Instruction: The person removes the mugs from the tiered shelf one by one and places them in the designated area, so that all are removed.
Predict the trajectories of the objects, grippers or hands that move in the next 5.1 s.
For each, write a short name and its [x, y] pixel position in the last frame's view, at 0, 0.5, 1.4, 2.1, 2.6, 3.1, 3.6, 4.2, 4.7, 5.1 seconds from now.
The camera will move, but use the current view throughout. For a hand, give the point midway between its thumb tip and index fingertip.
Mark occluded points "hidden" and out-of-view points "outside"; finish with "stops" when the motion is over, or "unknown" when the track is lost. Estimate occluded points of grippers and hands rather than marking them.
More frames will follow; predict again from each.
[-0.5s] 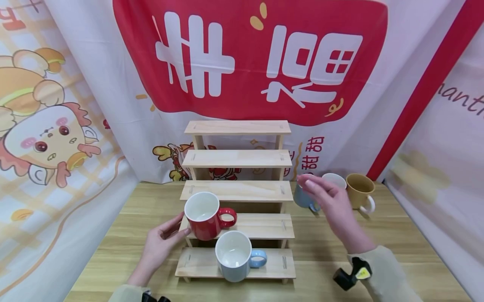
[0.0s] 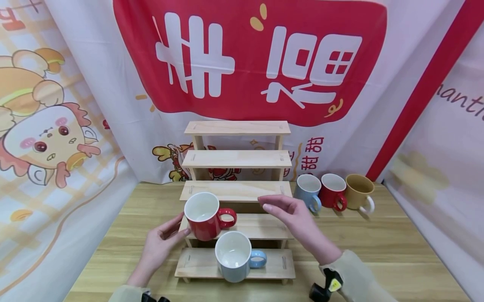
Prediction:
red mug with white interior: [204, 216] [204, 216] [204, 216] [204, 215] [206, 216] [208, 214] [213, 204] [237, 196] [257, 194] [277, 192]
right hand: [258, 201] [238, 205] [222, 210] [220, 212] [223, 213] [226, 212] [234, 203] [256, 197] [276, 196] [296, 196]

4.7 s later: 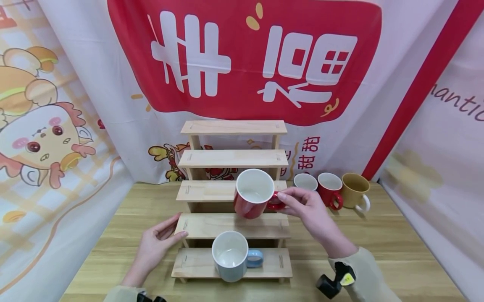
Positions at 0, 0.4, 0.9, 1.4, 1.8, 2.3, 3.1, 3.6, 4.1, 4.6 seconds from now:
red mug with white interior: [254, 194] [274, 192] [303, 187] [328, 183] [332, 187] [319, 203] [311, 216] stops
right hand: [273, 195] [293, 195] [322, 195] [347, 194] [348, 197] [332, 210] [322, 221] [319, 227] [318, 231] [329, 215]

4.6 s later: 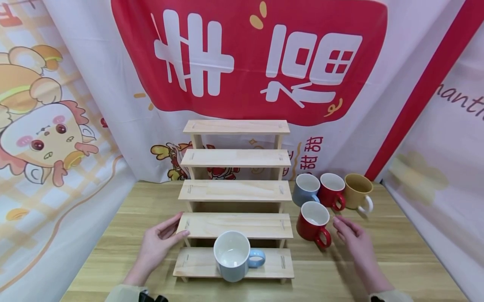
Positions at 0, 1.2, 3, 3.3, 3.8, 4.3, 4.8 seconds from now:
right hand: [331, 216] [286, 211] [251, 251] [251, 252] [251, 253] [256, 256] [259, 254]

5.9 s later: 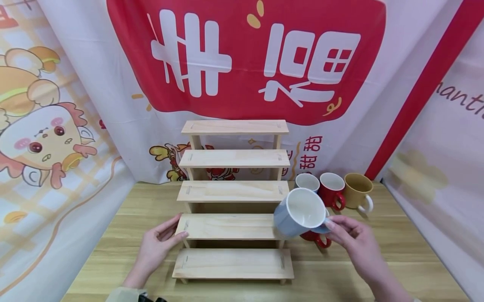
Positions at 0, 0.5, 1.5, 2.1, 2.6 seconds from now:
light blue mug with white interior: [301, 212] [329, 196] [355, 201] [346, 215] [341, 215]
right hand: [321, 222] [347, 209] [368, 214] [356, 224] [350, 224]

